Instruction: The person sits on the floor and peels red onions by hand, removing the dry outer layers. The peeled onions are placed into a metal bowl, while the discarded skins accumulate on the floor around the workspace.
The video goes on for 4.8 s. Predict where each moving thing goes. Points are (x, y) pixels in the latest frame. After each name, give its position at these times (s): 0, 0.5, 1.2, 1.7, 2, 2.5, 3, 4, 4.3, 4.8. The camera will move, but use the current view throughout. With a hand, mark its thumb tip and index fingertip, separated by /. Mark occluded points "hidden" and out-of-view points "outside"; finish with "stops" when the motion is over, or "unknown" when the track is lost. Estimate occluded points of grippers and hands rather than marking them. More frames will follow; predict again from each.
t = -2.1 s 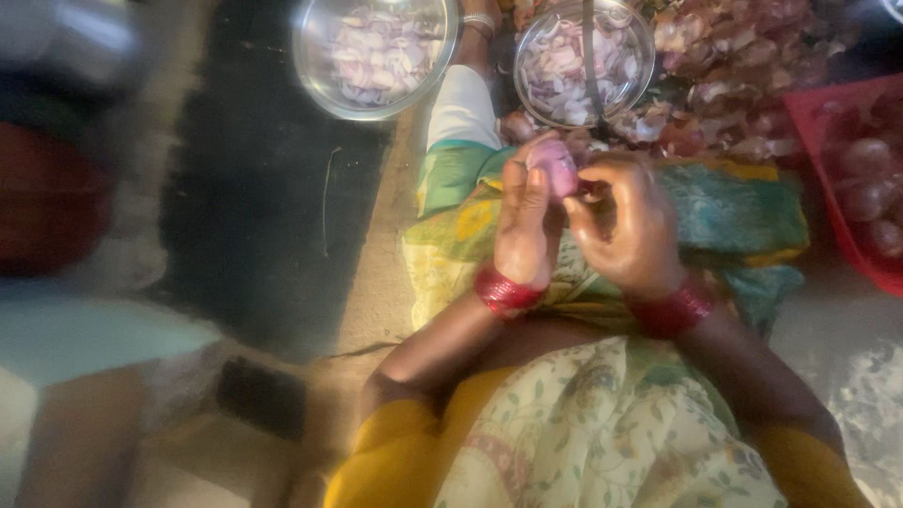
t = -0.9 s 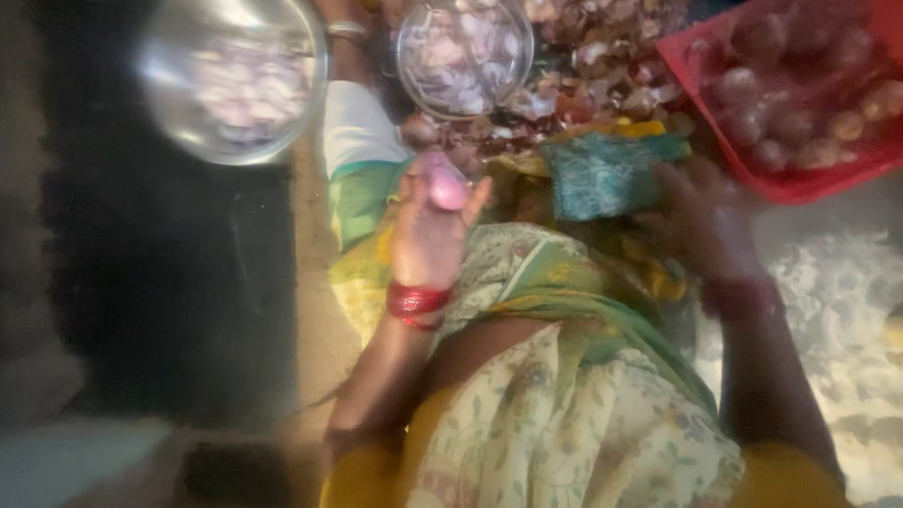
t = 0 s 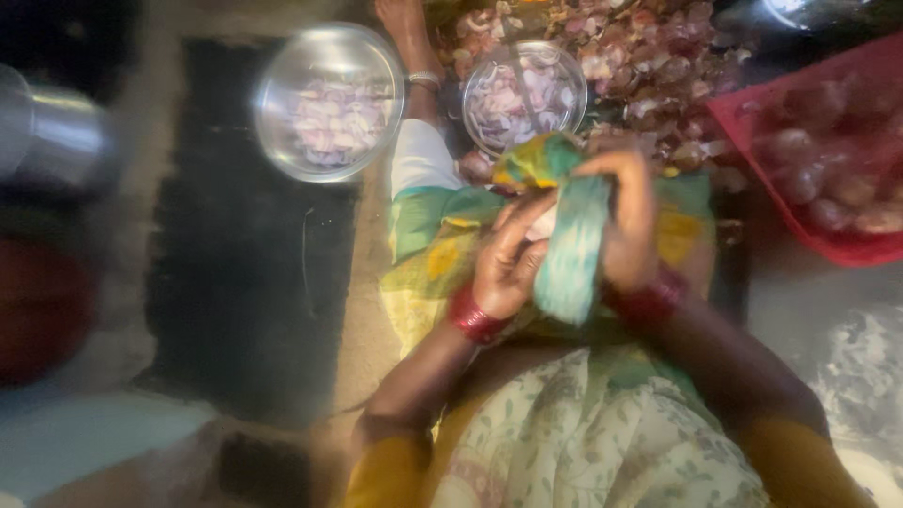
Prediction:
peeled pink-purple onion: (545, 223) (534, 216) (616, 172) hidden hidden hidden hidden (477, 185) (483, 185) (489, 178)
left hand: (546, 243)/(547, 197) (528, 228)/(537, 199) (584, 266)/(572, 204) (574, 220)/(588, 198) (579, 216)/(604, 197) (562, 224)/(581, 206) (678, 262)/(687, 239) (489, 197)/(470, 178) (493, 193)/(477, 170) (495, 170)/(480, 155)
right hand: (567, 210)/(586, 172) (567, 216)/(570, 190) (642, 164)/(627, 128) (578, 245)/(577, 211) (594, 219)/(590, 190) (595, 200)/(592, 180) (639, 224)/(634, 208) (631, 283)/(631, 262) (641, 301)/(639, 282) (649, 311)/(651, 287)

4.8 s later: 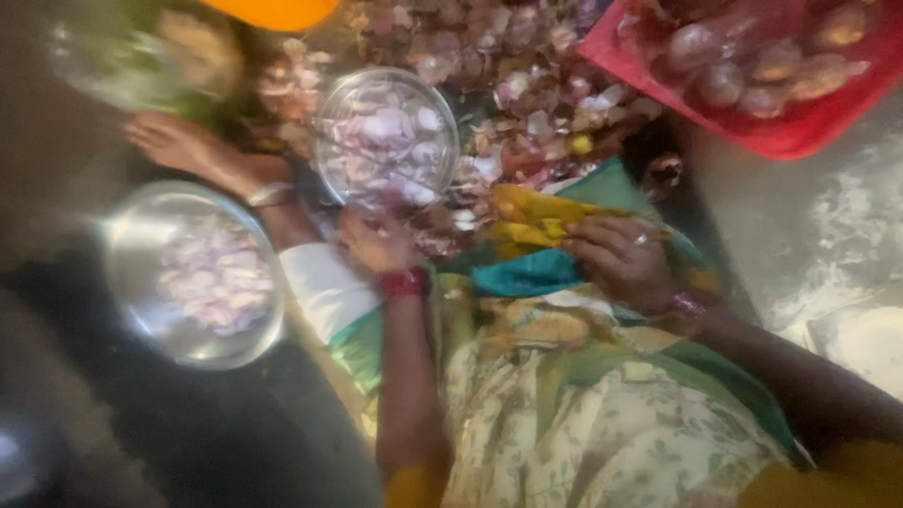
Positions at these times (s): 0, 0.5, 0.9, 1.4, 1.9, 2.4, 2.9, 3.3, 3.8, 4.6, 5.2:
small pale onion: hidden hidden hidden hidden (537, 90) (490, 177) (480, 179) (481, 183) (493, 211) (496, 204) (499, 205)
left hand: (383, 205)/(361, 198) (613, 250)/(594, 211) (598, 242)/(586, 205) (602, 252)/(590, 214) (535, 218)/(512, 186) (481, 193)/(479, 160) (478, 193)/(459, 176) (470, 192)/(464, 174) (474, 225)/(486, 186) (502, 228)/(483, 193) (502, 231)/(484, 192)
right hand: (583, 261)/(568, 243) (588, 241)/(587, 208) (588, 157)/(581, 141) (499, 52)/(495, 31) (539, 117)/(539, 83) (516, 210)/(506, 158) (514, 186)/(512, 169) (519, 177)/(515, 169) (547, 166)/(524, 146) (523, 210)/(520, 178) (527, 211)/(530, 182)

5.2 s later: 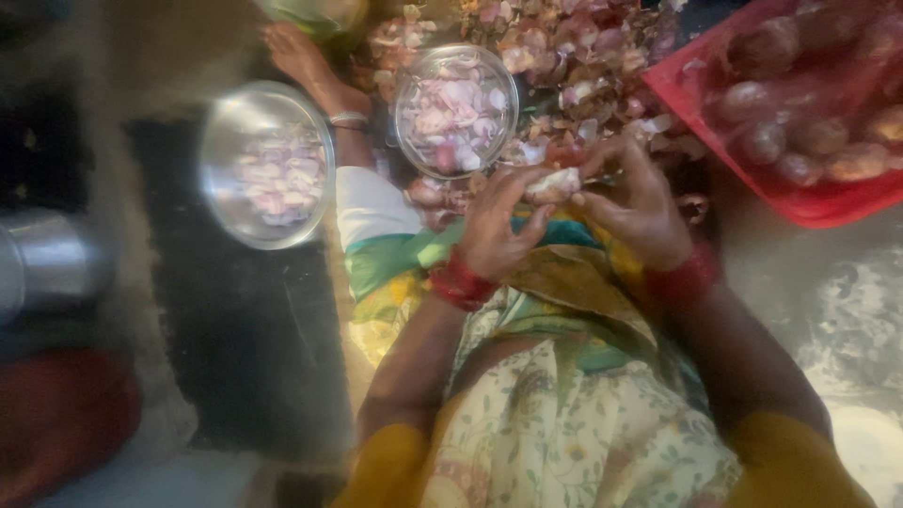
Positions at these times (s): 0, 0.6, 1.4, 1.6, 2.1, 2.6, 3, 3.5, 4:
small pale onion: (555, 185) (559, 187) (553, 182) (543, 175) (545, 182) (558, 189) (544, 205) (516, 208) (495, 210)
left hand: (549, 211)/(546, 168) (553, 214)/(550, 171) (551, 205)/(543, 166) (544, 199)/(535, 163) (542, 203)/(540, 166) (551, 209)/(547, 169) (542, 217)/(550, 181) (503, 214)/(513, 197) (480, 196)/(502, 189)
right hand: (579, 199)/(592, 173) (580, 205)/(599, 194) (576, 205)/(586, 189) (591, 183)/(597, 167) (564, 203)/(582, 167) (571, 212)/(587, 180) (556, 222)/(566, 193) (513, 235)/(512, 207) (511, 254)/(501, 237)

